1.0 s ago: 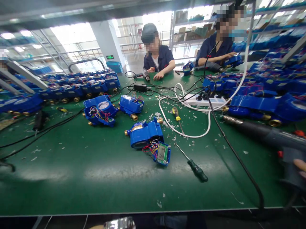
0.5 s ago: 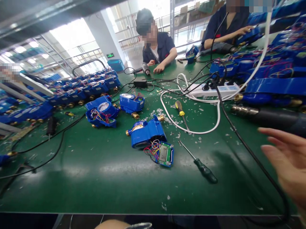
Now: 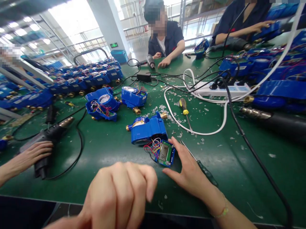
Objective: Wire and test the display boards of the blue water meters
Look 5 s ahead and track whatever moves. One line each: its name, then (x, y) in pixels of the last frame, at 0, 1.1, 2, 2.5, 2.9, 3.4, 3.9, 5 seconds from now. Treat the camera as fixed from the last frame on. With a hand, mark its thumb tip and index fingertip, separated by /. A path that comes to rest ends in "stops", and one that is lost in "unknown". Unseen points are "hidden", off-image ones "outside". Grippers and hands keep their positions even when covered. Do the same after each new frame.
left hand: (90, 205)/(123, 204) (147, 155)/(144, 161) (153, 163)/(149, 162) (152, 161)/(148, 161) (152, 160)/(149, 161) (153, 160)/(149, 161) (151, 159)/(148, 160) (151, 159)/(147, 160)
right hand: (166, 167)/(172, 138) (160, 167)/(168, 142) (162, 162)/(165, 144) (158, 152)/(161, 147) (163, 148)/(161, 147) (160, 151)/(160, 145) (156, 157)/(160, 145) (181, 142)/(176, 148)

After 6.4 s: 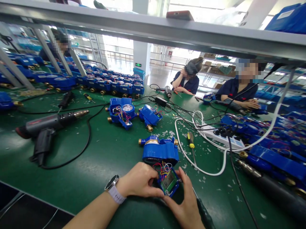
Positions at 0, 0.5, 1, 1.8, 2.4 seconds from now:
LCD display board in blue casing: (169, 182) (169, 182) (167, 184) (178, 184) (170, 184)
left hand: (165, 196)/(151, 187) (170, 196)/(166, 180) (168, 206)/(174, 174) (171, 206)/(174, 173) (172, 220)/(176, 187)
right hand: (166, 191)/(179, 169) (172, 190)/(183, 169) (165, 196)/(176, 171) (191, 179)/(179, 168) (172, 198)/(181, 171)

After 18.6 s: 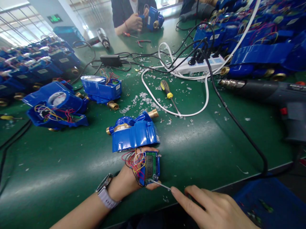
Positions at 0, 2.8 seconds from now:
left hand: (159, 187)/(154, 151) (156, 196)/(160, 155)
right hand: (196, 201)/(173, 192) (199, 201)/(179, 200)

